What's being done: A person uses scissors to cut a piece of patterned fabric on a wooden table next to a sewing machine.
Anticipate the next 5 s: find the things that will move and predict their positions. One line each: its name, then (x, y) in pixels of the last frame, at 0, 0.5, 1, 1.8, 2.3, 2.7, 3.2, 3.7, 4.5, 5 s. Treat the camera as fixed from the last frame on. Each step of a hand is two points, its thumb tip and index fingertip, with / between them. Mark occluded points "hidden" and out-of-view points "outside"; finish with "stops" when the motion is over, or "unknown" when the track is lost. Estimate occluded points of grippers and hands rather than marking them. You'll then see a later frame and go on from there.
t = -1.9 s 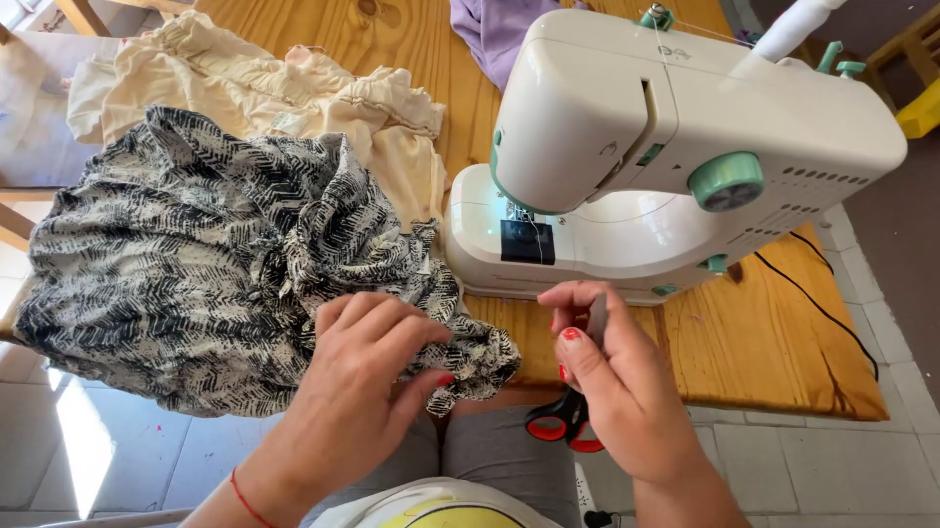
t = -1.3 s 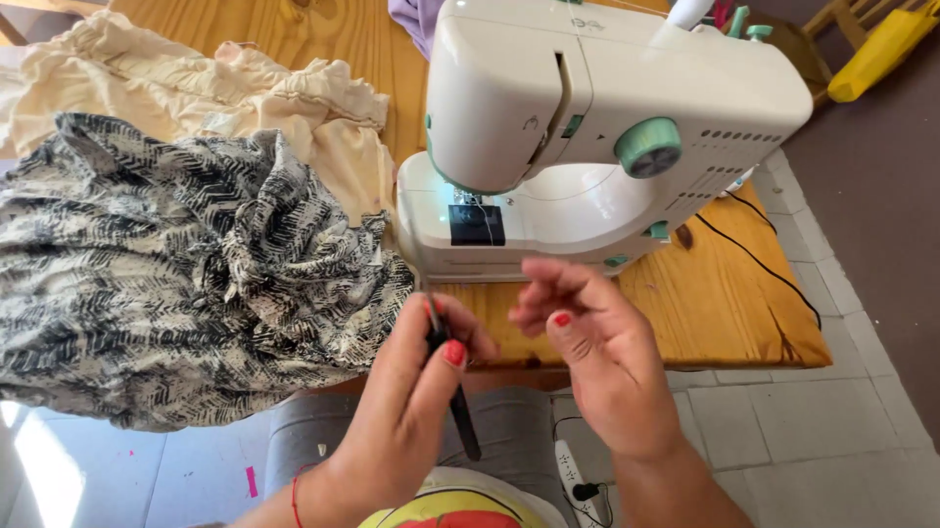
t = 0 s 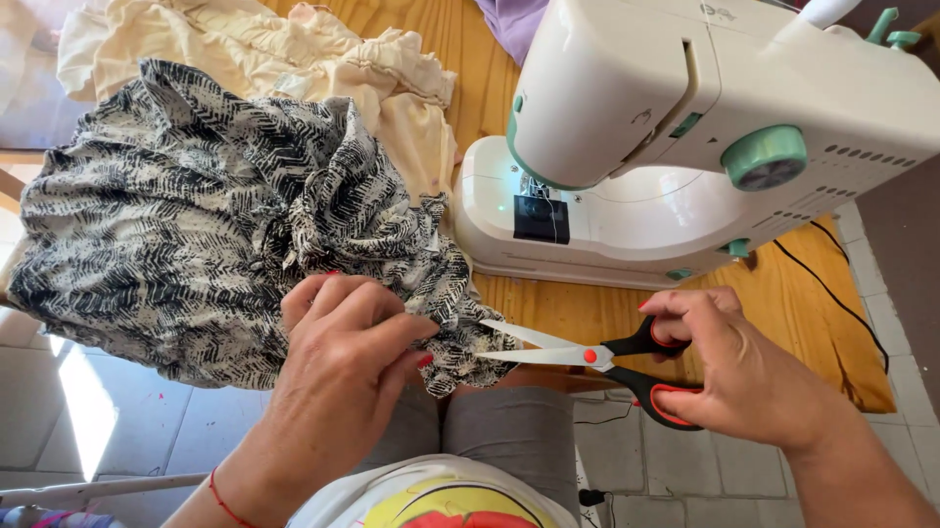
scissors with black and red handles: (590, 356) (563, 369) (534, 371) (517, 372) (519, 371) (510, 365) (521, 365) (520, 365) (509, 365) (504, 363)
black and white patterned garment: (242, 242) (228, 238) (229, 236) (219, 234) (218, 232) (216, 229) (216, 227) (211, 230) stops
left hand: (425, 343)/(430, 339) (432, 354)/(428, 370) (439, 349)/(430, 366) (439, 347)/(432, 358) (425, 333)/(414, 346) (446, 337)/(434, 344) (368, 352)/(376, 315) (375, 326)/(375, 330) (369, 332)/(366, 329) (371, 330)/(358, 312)
right hand: (662, 396)/(650, 312) (640, 402)/(622, 319) (607, 405)/(594, 335) (586, 409)/(580, 350) (593, 405)/(583, 360) (576, 404)/(571, 355) (590, 404)/(582, 365) (591, 401)/(579, 362) (567, 406)/(566, 362) (568, 404)/(563, 365)

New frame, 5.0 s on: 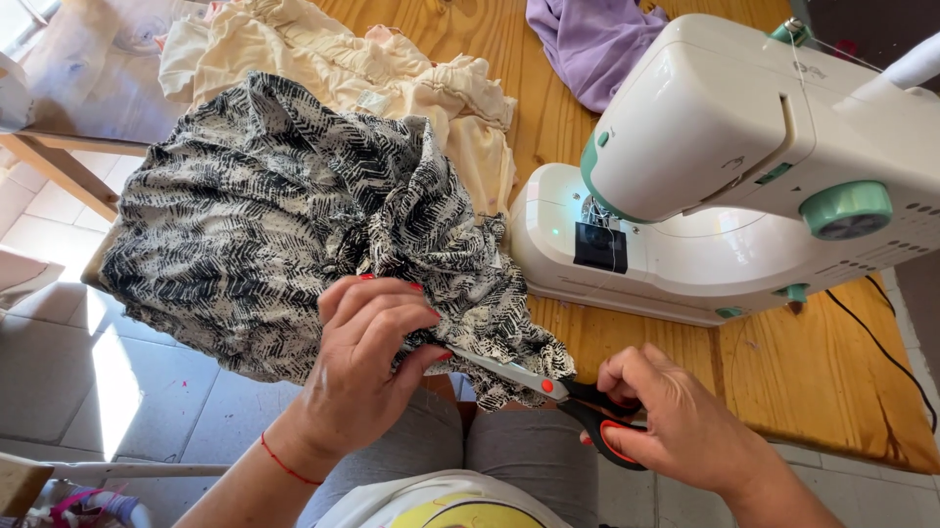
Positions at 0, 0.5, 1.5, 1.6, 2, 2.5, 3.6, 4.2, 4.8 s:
scissors with black and red handles: (548, 386) (544, 384) (536, 385) (532, 386) (524, 383) (541, 366) (514, 242) (574, 326) (532, 311)
left hand: (444, 342)/(432, 323) (447, 336)/(439, 343) (449, 347)/(444, 354) (443, 341)/(452, 357) (439, 353)/(457, 359) (462, 369)/(458, 332) (446, 263)/(442, 243) (454, 323)/(457, 321) (494, 329)/(507, 345)
right hand: (611, 434)/(608, 394) (605, 432)/(604, 392) (593, 432)/(603, 402) (578, 436)/(598, 400) (572, 437)/(583, 394) (561, 435)/(584, 366) (549, 272)/(545, 221) (589, 396)/(590, 358) (520, 380)/(545, 319)

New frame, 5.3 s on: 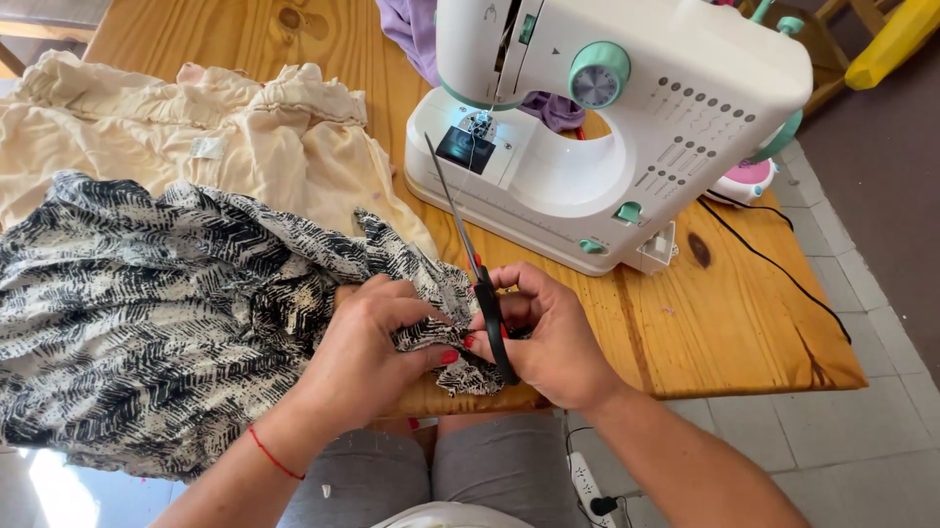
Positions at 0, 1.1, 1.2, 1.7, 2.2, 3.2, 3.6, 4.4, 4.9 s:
scissors with black and red handles: (479, 267) (546, 328) (562, 347) (549, 357) (534, 348) (517, 361) (519, 360) (514, 361) (512, 355)
black and white patterned garment: (220, 323) (247, 316) (243, 318) (221, 324) (217, 318) (213, 313) (211, 312) (208, 312) (197, 312)
left hand: (456, 357)/(449, 332) (429, 382)/(432, 386) (413, 397)/(425, 391) (423, 375)/(420, 391) (421, 364)/(423, 379) (411, 360)/(424, 373) (417, 358)/(427, 370) (397, 400)/(393, 368) (389, 360)/(397, 374)
right hand: (468, 343)/(479, 291) (581, 363)/(567, 313) (599, 362)/(589, 319) (622, 359)/(582, 322) (607, 354)/(562, 319) (591, 366)/(556, 352) (592, 361)/(549, 347) (581, 371)/(553, 354) (588, 358)/(547, 341)

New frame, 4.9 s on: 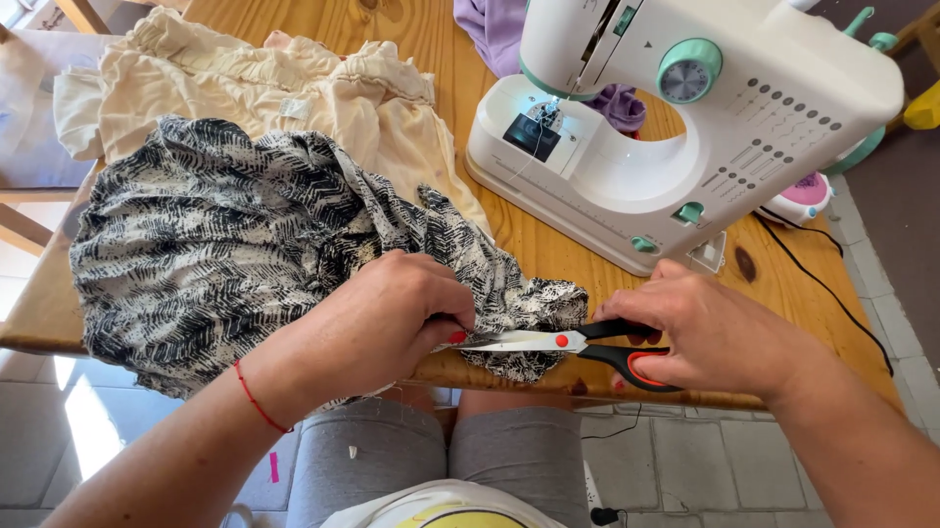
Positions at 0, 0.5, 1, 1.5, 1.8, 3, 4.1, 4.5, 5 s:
scissors with black and red handles: (562, 340) (558, 338) (545, 336) (544, 340) (538, 344) (538, 344) (583, 331) (580, 333) (540, 336)
left hand: (457, 325)/(463, 339) (447, 324)/(466, 343) (464, 320)/(463, 330) (464, 319)/(466, 331) (468, 323)/(469, 333) (457, 332)/(458, 306) (394, 348)/(462, 318) (405, 334)/(395, 355) (358, 313)/(393, 316)
right hand: (639, 351)/(599, 331) (633, 350)/(595, 323) (616, 354)/(580, 318) (612, 360)/(585, 333) (608, 366)/(575, 330) (595, 374)/(580, 341) (633, 367)/(621, 328) (610, 369)/(599, 318) (601, 362)/(564, 321)

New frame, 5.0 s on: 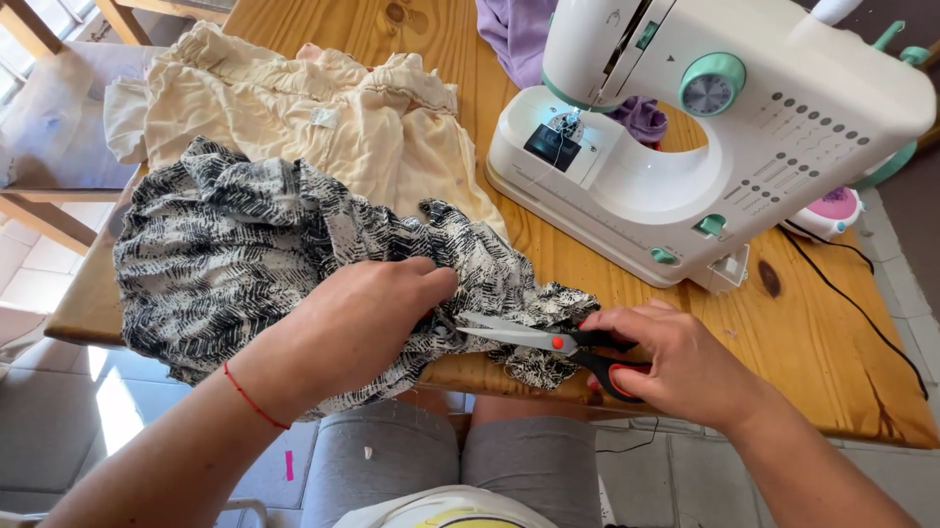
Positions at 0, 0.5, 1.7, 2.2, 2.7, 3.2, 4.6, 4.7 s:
scissors with black and red handles: (558, 343) (565, 361) (560, 380) (562, 383) (563, 373) (577, 357) (557, 368) (556, 369)
left hand: (381, 313)/(414, 318) (350, 287)/(392, 291) (412, 297)/(384, 301) (444, 370)/(455, 314) (447, 312)/(429, 323) (457, 320)/(439, 328) (422, 323)/(413, 327) (418, 325)/(413, 326)
right hand: (619, 371)/(583, 328) (623, 374)/(589, 340) (615, 385)/(587, 344) (618, 381)/(589, 344) (620, 381)/(590, 342) (646, 383)/(608, 344) (627, 383)/(587, 351) (626, 384)/(587, 353)

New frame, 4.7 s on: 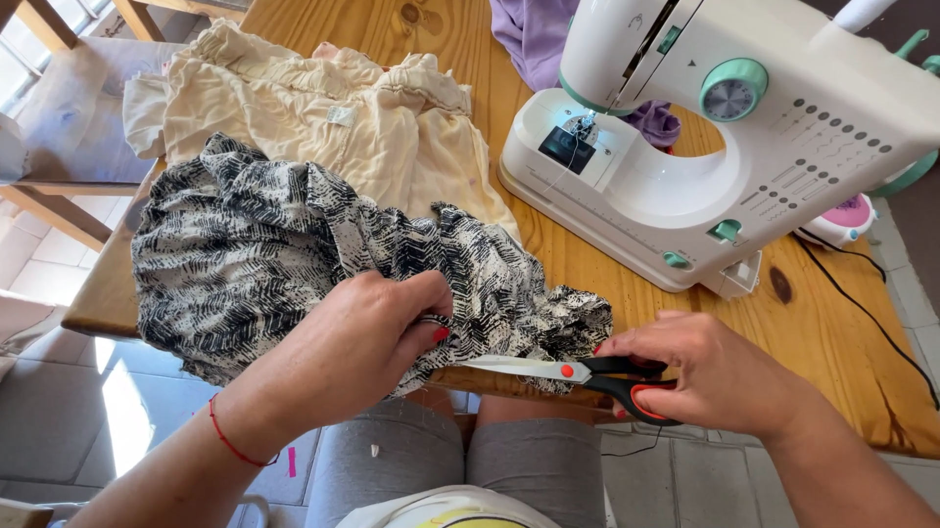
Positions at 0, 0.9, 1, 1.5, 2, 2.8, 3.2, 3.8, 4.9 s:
scissors with black and red handles: (567, 371) (550, 368) (548, 367) (546, 372) (550, 372) (525, 371) (524, 373) (520, 373) (537, 358)
left hand: (433, 324)/(428, 325) (424, 348)/(436, 330) (421, 346)/(434, 331) (391, 350)/(431, 320) (388, 354)/(425, 327) (401, 350)/(424, 317) (405, 347)/(429, 317) (401, 341)/(431, 318) (393, 306)/(387, 284)
right hand: (637, 387)/(599, 356) (614, 382)/(580, 349) (608, 383)/(578, 347) (612, 388)/(577, 354) (619, 393)/(583, 355) (588, 386)/(559, 355) (590, 394)/(557, 360) (587, 392)/(555, 362) (600, 394)/(567, 357)

